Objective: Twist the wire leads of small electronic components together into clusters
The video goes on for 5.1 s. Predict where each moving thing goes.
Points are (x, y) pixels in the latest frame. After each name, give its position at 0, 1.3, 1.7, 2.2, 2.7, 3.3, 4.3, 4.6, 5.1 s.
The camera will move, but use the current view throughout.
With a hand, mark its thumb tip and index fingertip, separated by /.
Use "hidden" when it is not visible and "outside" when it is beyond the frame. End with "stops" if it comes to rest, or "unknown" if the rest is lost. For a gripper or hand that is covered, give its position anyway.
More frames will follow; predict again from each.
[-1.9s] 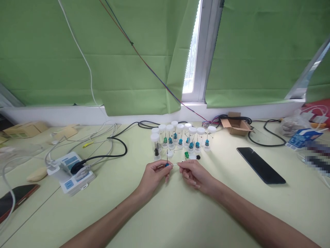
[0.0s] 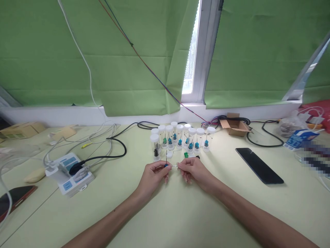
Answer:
right hand: (176, 164)/(182, 172) (180, 165)/(178, 169) (180, 165)/(178, 170) (176, 165)/(181, 172) (178, 165)/(182, 170) (178, 166)/(175, 165) (177, 163)/(180, 172) (177, 164)/(180, 172) (175, 163)/(179, 167)

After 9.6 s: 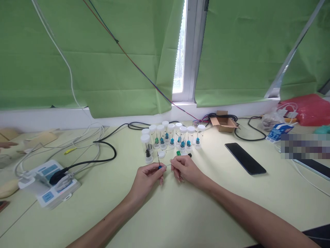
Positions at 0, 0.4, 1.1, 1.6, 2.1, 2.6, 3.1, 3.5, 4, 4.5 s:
left hand: (167, 167)/(167, 172) (167, 167)/(166, 171) (165, 165)/(165, 170) (165, 165)/(167, 167) (166, 166)/(167, 164) (166, 166)/(167, 165) (165, 165)/(165, 167) (164, 164)/(164, 165) (165, 165)/(166, 166) (167, 168)/(168, 166)
right hand: (170, 160)/(173, 171) (169, 160)/(173, 171) (171, 163)/(169, 164) (172, 162)/(171, 167) (171, 162)/(173, 169) (169, 161)/(172, 168) (170, 159)/(171, 166) (171, 163)/(167, 160) (171, 164)/(170, 166) (170, 162)/(173, 168)

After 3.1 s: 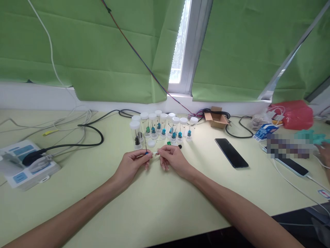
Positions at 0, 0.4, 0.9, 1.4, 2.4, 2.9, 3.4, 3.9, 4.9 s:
right hand: (158, 149)/(159, 156) (159, 153)/(156, 150) (159, 154)/(157, 156) (158, 151)/(160, 158) (160, 154)/(157, 151) (160, 154)/(158, 157) (160, 154)/(162, 162) (159, 154)/(163, 162) (160, 150)/(162, 158)

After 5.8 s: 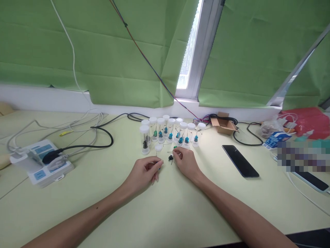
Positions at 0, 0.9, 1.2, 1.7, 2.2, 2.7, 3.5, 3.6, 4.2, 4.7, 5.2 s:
blue component with thin lead: (157, 160) (162, 165) (162, 165) (160, 162) stops
small black component: (171, 158) (171, 156) (171, 157) (170, 159) (166, 157) (166, 155) (164, 158) stops
left hand: (164, 161)/(163, 168) (165, 162)/(166, 162) (165, 162)/(164, 163) (162, 158)/(163, 160) (160, 156)/(160, 159) stops
right hand: (175, 152)/(172, 154) (170, 158)/(170, 154) (171, 159)/(171, 158) (172, 156)/(170, 157) (166, 155)/(168, 156) (168, 155)/(169, 154) (165, 162)/(162, 159) (165, 162)/(162, 159) (165, 162)/(161, 160) (165, 162)/(161, 160) (165, 161)/(163, 158)

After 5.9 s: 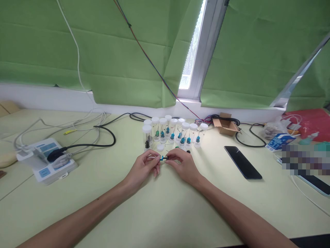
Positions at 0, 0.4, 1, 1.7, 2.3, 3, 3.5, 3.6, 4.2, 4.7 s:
right hand: (166, 161)/(166, 157) (166, 160)/(166, 157) (167, 160)/(166, 157) (168, 154)/(168, 160) (165, 161)/(166, 157) (167, 158)/(168, 166) (167, 155)/(172, 168) (167, 156)/(167, 163) (166, 161)/(165, 158) (167, 159)/(168, 166)

